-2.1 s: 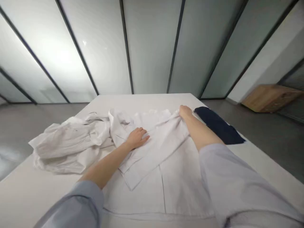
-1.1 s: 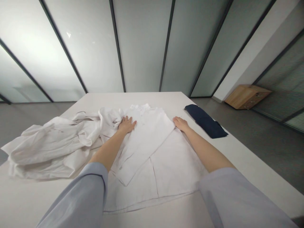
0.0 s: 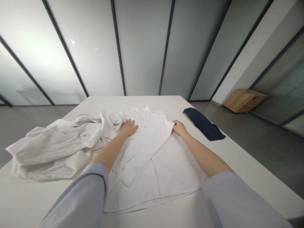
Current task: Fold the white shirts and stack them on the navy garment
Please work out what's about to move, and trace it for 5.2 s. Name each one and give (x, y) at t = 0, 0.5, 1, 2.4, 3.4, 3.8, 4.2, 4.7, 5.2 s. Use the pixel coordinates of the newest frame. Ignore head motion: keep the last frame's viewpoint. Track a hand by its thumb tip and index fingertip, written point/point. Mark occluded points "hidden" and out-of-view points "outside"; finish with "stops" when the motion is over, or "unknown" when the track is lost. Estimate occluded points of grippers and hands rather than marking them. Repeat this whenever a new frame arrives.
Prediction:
white shirt: (150, 149) (150, 149) (150, 149) (147, 142) stops
left hand: (137, 126)/(134, 121) (137, 126)/(134, 121) (139, 125)/(136, 121) (140, 131)/(136, 125) (123, 122)/(123, 118) (110, 123)/(107, 121) (137, 115)/(138, 112) (134, 129)/(131, 118) (122, 122)/(124, 121)
right hand: (173, 125)/(172, 122) (173, 123)/(172, 121) (180, 117)/(177, 113) (155, 130)/(157, 124) (160, 130)/(159, 128) (160, 131)/(159, 128) (146, 134)/(145, 123) (159, 114)/(154, 114) (166, 121)/(163, 120)

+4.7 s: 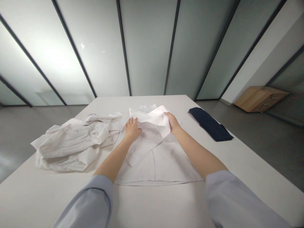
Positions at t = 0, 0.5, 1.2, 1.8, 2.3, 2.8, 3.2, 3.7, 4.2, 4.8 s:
white shirt: (152, 143) (151, 143) (152, 143) (152, 143) (153, 148) (153, 153) (153, 161) (153, 165) stops
left hand: (138, 128)/(136, 118) (127, 121)/(129, 120) (122, 123)/(122, 121) (138, 124)/(137, 118) (140, 131)/(137, 125) (143, 129)/(140, 122) (143, 133)/(139, 128) (139, 120)/(138, 120) (140, 120)/(141, 119) (142, 120)/(144, 118)
right hand: (163, 113)/(158, 114) (170, 120)/(167, 120) (179, 135)/(175, 130) (164, 136)/(164, 129) (165, 141)/(166, 136) (161, 128)/(163, 122) (161, 134)/(163, 127) (161, 118)/(160, 118) (161, 119)/(160, 119) (165, 118)/(162, 117)

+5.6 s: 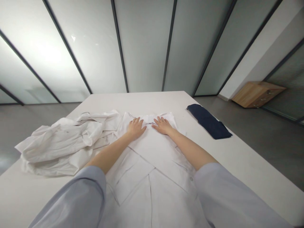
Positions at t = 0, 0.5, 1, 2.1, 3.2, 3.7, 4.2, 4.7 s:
white shirt: (150, 161) (147, 145) (149, 130) (148, 123) stops
left hand: (146, 127)/(143, 121) (150, 127)/(146, 121) (148, 133)/(144, 126) (144, 144)/(141, 133) (148, 146)/(150, 145) (147, 145)/(149, 146) (150, 152)/(150, 144) (143, 145)/(149, 141)
right hand: (151, 126)/(154, 120) (151, 131)/(153, 125) (150, 126)/(153, 119) (159, 139)/(159, 133) (154, 146)/(152, 144) (154, 141)/(153, 142) (154, 145)/(154, 145) (160, 143)/(154, 139)

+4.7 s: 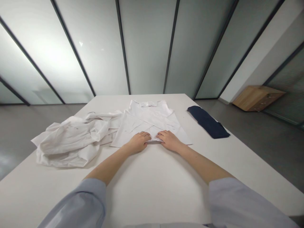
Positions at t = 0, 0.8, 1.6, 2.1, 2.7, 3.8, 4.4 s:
white shirt: (151, 123) (153, 128) (154, 132) (153, 129) (151, 131) (150, 126) (151, 130)
left hand: (145, 143)/(151, 140) (121, 133)/(123, 133) (126, 121)/(128, 121) (127, 111)/(123, 108) (144, 130)/(139, 123) (148, 144)/(145, 132) (144, 133)/(142, 126)
right hand: (161, 142)/(156, 138) (188, 134)/(182, 135) (182, 121)/(178, 121) (176, 109)/(178, 108) (160, 128)/(163, 123) (172, 124)/(173, 120) (151, 131)/(152, 126)

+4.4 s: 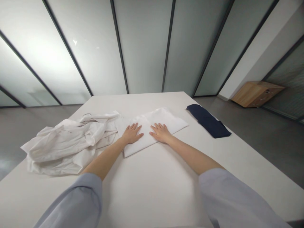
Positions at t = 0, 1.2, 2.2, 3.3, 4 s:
white shirt: (150, 130) (154, 135) (153, 135) (148, 128) (149, 115)
right hand: (150, 132)/(150, 126) (168, 125)/(168, 121) (169, 128)/(165, 121) (172, 115)/(170, 113) (169, 119)/(164, 115)

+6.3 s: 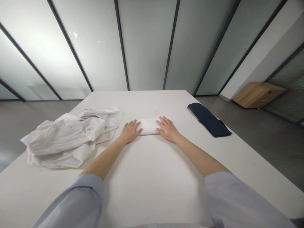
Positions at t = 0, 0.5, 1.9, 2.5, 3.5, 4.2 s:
white shirt: (149, 127) (146, 127) (190, 120) (206, 115) (209, 115) (209, 115)
left hand: (140, 129)/(139, 122) (131, 122)/(129, 118) (127, 120)/(129, 122) (128, 121)/(129, 123) (132, 126)/(132, 125) (132, 128)/(132, 126)
right hand: (158, 128)/(157, 121) (155, 125)/(157, 121) (192, 117)/(197, 119) (209, 115)/(215, 115) (161, 128)/(160, 125) (162, 129)/(161, 125)

